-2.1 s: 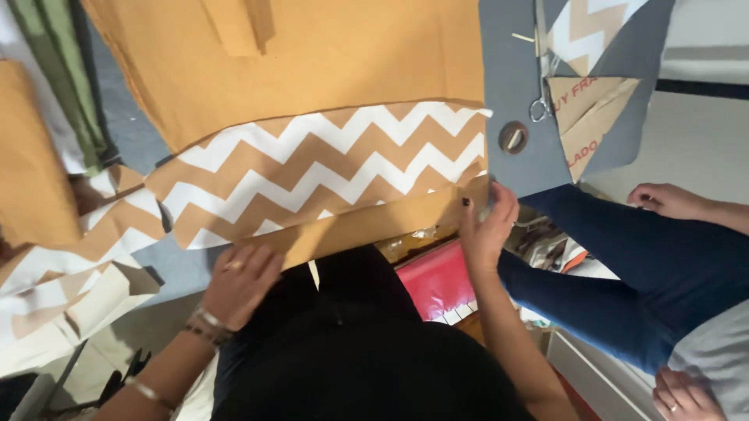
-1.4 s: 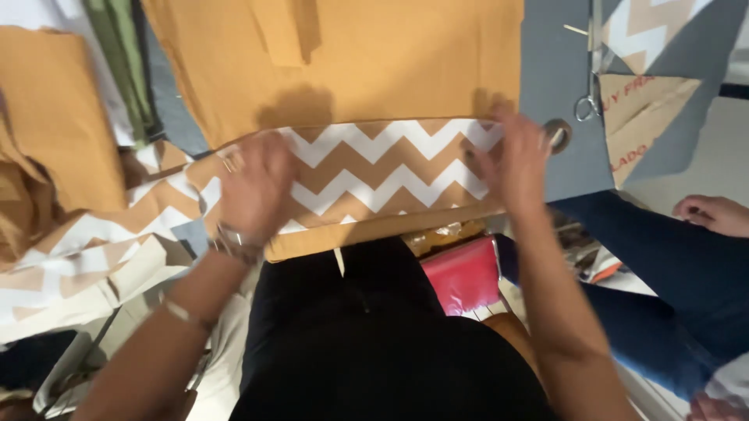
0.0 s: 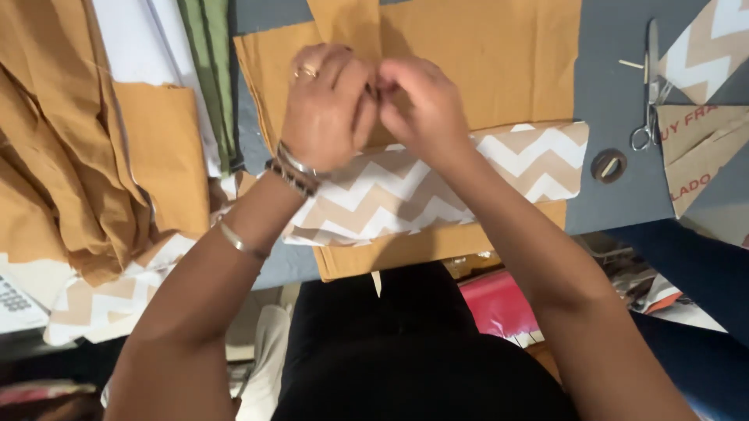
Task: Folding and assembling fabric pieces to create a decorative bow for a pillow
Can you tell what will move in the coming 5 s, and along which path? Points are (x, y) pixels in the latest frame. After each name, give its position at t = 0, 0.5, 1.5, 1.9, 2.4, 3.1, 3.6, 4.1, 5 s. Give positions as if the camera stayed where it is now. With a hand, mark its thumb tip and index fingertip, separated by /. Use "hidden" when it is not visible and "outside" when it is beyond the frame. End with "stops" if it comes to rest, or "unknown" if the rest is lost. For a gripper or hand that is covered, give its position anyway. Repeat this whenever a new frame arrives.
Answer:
tan and white chevron fabric strip: (424, 187) (426, 179) (444, 287) (431, 266) (424, 150) (422, 151) (421, 150) (421, 159) (426, 174)
small mustard fabric rectangle: (348, 35) (394, 149) (426, 157) (432, 90) (432, 90) (432, 90) (430, 93) (428, 120) (435, 141)
left hand: (366, 94)/(368, 82) (411, 88)/(417, 89) (447, 94)/(441, 79) (351, 268)/(369, 241) (304, 111)/(296, 101) (286, 125)/(271, 104) (397, 100)/(399, 76) (403, 121)/(409, 128) (430, 151)/(429, 152)
right hand: (384, 98)/(382, 86) (411, 233)/(418, 206) (457, 276)/(440, 271) (512, 269)/(519, 264) (555, 138)/(562, 129) (548, 163)/(573, 134) (460, 94)/(461, 87) (447, 124)/(451, 120) (418, 203)/(422, 199)

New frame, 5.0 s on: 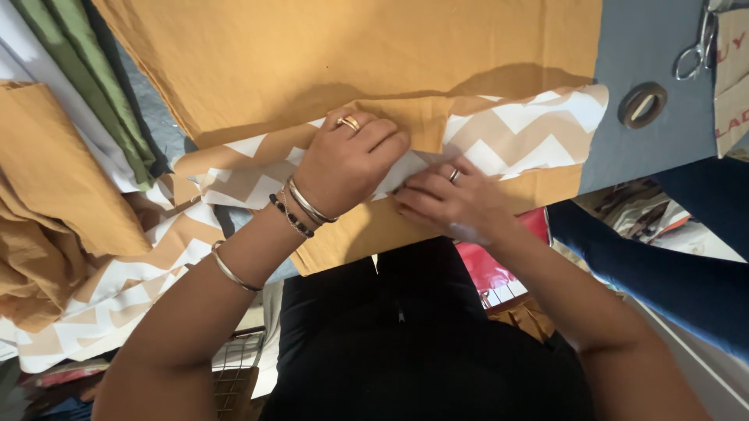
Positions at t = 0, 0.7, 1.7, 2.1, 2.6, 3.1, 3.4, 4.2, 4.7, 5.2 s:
tan and white chevron fabric strip: (404, 161) (397, 136) (390, 132) (382, 133) (389, 138) (397, 147) (387, 125) (380, 133) (372, 136) (371, 126)
small mustard fabric rectangle: (410, 123) (397, 118) (384, 120) (378, 125) (389, 138) (396, 148) (389, 130) (387, 125) (374, 127) (367, 117)
left hand: (403, 138)/(403, 138) (397, 149)/(390, 140) (373, 154)/(381, 143) (363, 132)/(354, 132) (383, 137)/(379, 138) (376, 146)/(380, 139) (354, 193)/(373, 171) (404, 153)/(403, 146) (426, 154)/(412, 144) (414, 136)/(409, 126)
right hand: (396, 205)/(401, 198) (407, 137)/(411, 133) (395, 129)/(400, 122) (396, 120)/(406, 118) (392, 133)/(399, 125) (419, 142)/(423, 131) (485, 129)/(454, 124) (624, 102)/(621, 82) (565, 91)/(582, 98) (622, 19)/(583, 34)

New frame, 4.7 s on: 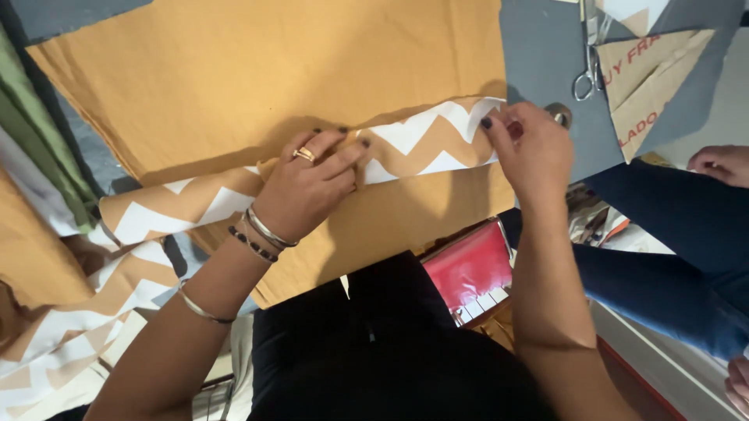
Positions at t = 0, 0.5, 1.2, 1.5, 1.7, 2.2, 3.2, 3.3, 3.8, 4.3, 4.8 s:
tan and white chevron fabric strip: (322, 167) (318, 158) (332, 165) (327, 170) (327, 166) (326, 176) (311, 182) (309, 181) (299, 192) (292, 194) (260, 211)
small mustard fabric rectangle: (318, 158) (312, 149) (328, 156) (325, 165) (340, 162) (315, 181) (306, 181) (310, 177) (293, 187) (299, 181) (257, 206)
left hand: (369, 179)/(356, 171) (356, 163)/(350, 156) (348, 160)/(355, 175) (370, 167)/(358, 141) (368, 175)/(343, 162) (312, 208)/(285, 185) (231, 195)/(226, 194) (221, 205)/(221, 205) (168, 227)/(143, 232) (153, 247)/(141, 219) (198, 255)/(202, 235)
right hand: (487, 118)/(502, 124) (516, 59)/(490, 72) (515, 96)/(508, 78) (480, 106)/(512, 88) (361, 176)/(363, 153) (356, 171)/(371, 156) (287, 193)/(278, 189) (296, 190)/(293, 189) (262, 204)/(250, 207) (268, 197)/(255, 204) (162, 235)/(170, 229)

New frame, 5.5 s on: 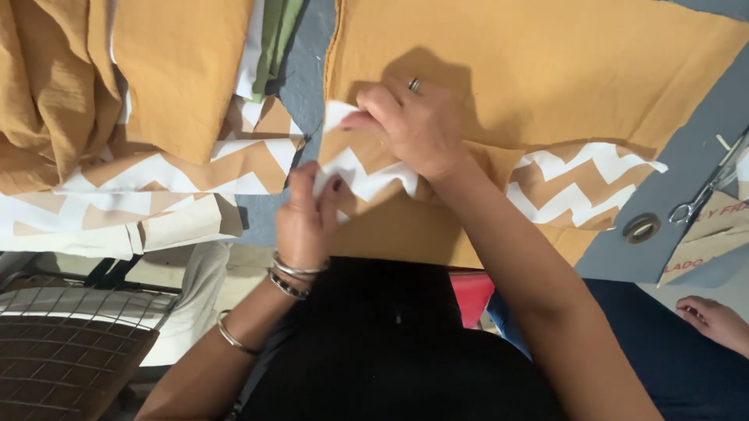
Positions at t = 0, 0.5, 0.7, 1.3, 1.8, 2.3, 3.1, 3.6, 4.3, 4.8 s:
tan and white chevron fabric strip: (462, 178) (467, 173) (472, 176) (472, 179) (472, 177) (467, 176) (474, 179) (484, 178) (486, 178) (481, 184)
small mustard fabric rectangle: (480, 173) (480, 173) (480, 173) (480, 173) (480, 173) (480, 173) (480, 173) (502, 181) (513, 183) (502, 190)
left hand: (333, 186)/(317, 165) (335, 180)/(305, 151) (345, 190)/(338, 175) (335, 182)/(349, 154) (368, 231)/(362, 178) (354, 224)/(345, 165) (391, 170)/(409, 149) (436, 164)/(445, 154) (444, 186)/(459, 155) (463, 160)/(467, 152)
right hand: (339, 123)/(374, 106) (493, 141)/(483, 137) (406, 197)/(403, 195) (374, 129)/(389, 145) (370, 134)/(365, 122) (363, 129)/(368, 108) (405, 119)/(392, 105) (501, 191)/(534, 184) (504, 190)/(534, 187) (450, 203)/(482, 152)

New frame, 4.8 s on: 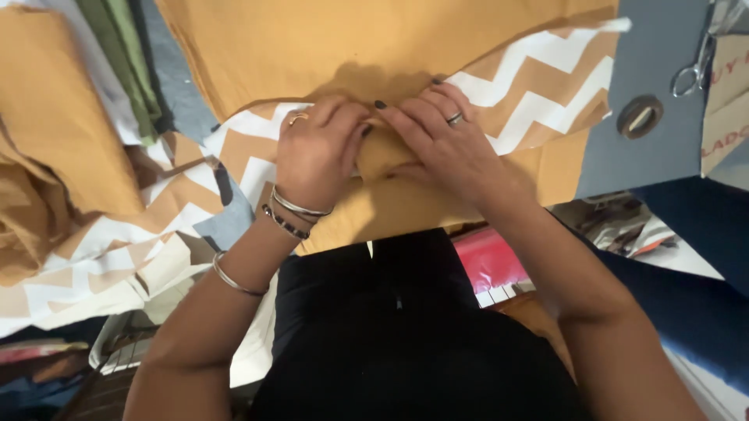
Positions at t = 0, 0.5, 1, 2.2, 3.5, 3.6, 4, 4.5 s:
tan and white chevron fabric strip: (400, 140) (409, 134) (417, 129) (415, 128) (415, 145) (418, 139) (415, 147) (418, 147)
small mustard fabric rectangle: (392, 143) (409, 134) (449, 125) (447, 130) (437, 181) (440, 176) (427, 186) (426, 179)
left hand: (368, 123)/(369, 113) (390, 145)/(381, 140) (432, 142)/(426, 137) (447, 146)/(438, 129) (408, 175)/(387, 118) (418, 169)/(393, 110) (347, 156)/(344, 151) (322, 148)/(306, 89)
right hand: (384, 170)/(384, 108) (406, 144)/(405, 105) (449, 131)/(459, 94) (465, 161)/(469, 153) (438, 118)/(443, 121) (440, 110)/(445, 114) (461, 142)/(478, 137) (496, 134)/(486, 123)

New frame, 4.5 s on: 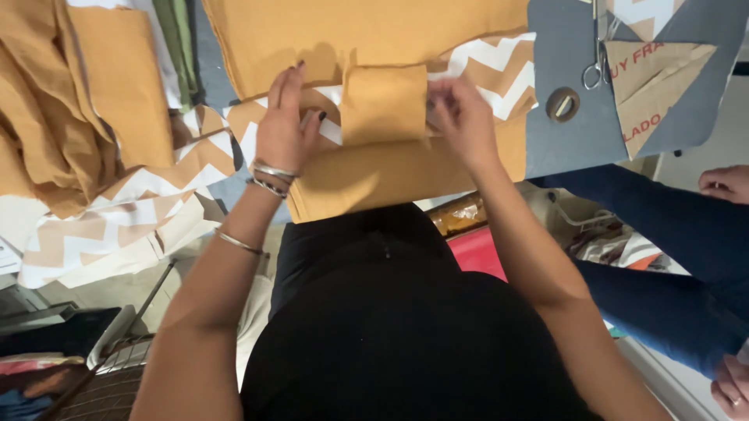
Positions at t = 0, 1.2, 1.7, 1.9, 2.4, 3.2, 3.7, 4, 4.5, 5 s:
tan and white chevron fabric strip: (384, 112) (397, 171) (384, 117) (379, 112) (393, 108) (389, 109) (388, 100) stops
small mustard fabric rectangle: (384, 104) (384, 104) (384, 104) (384, 104) (397, 40) (390, 61) outside outside (380, 141) (380, 94)
left hand: (313, 115)/(301, 65) (281, 214)/(277, 212) (253, 135)/(242, 133) (266, 130)/(249, 110) (404, 60)/(385, 69) (379, 81)/(373, 90) (376, 71)/(379, 75) (325, 10)/outside (375, 140)/(361, 109) (358, 124)/(341, 84)
right hand: (440, 100)/(432, 91) (532, 175)/(524, 169) (532, 47)/(529, 46) (510, 81)/(507, 86) (396, 154)/(397, 158) (399, 88)/(411, 84) outside (472, 51)/(446, 33) (423, 132)/(430, 92) (437, 90)/(445, 59)

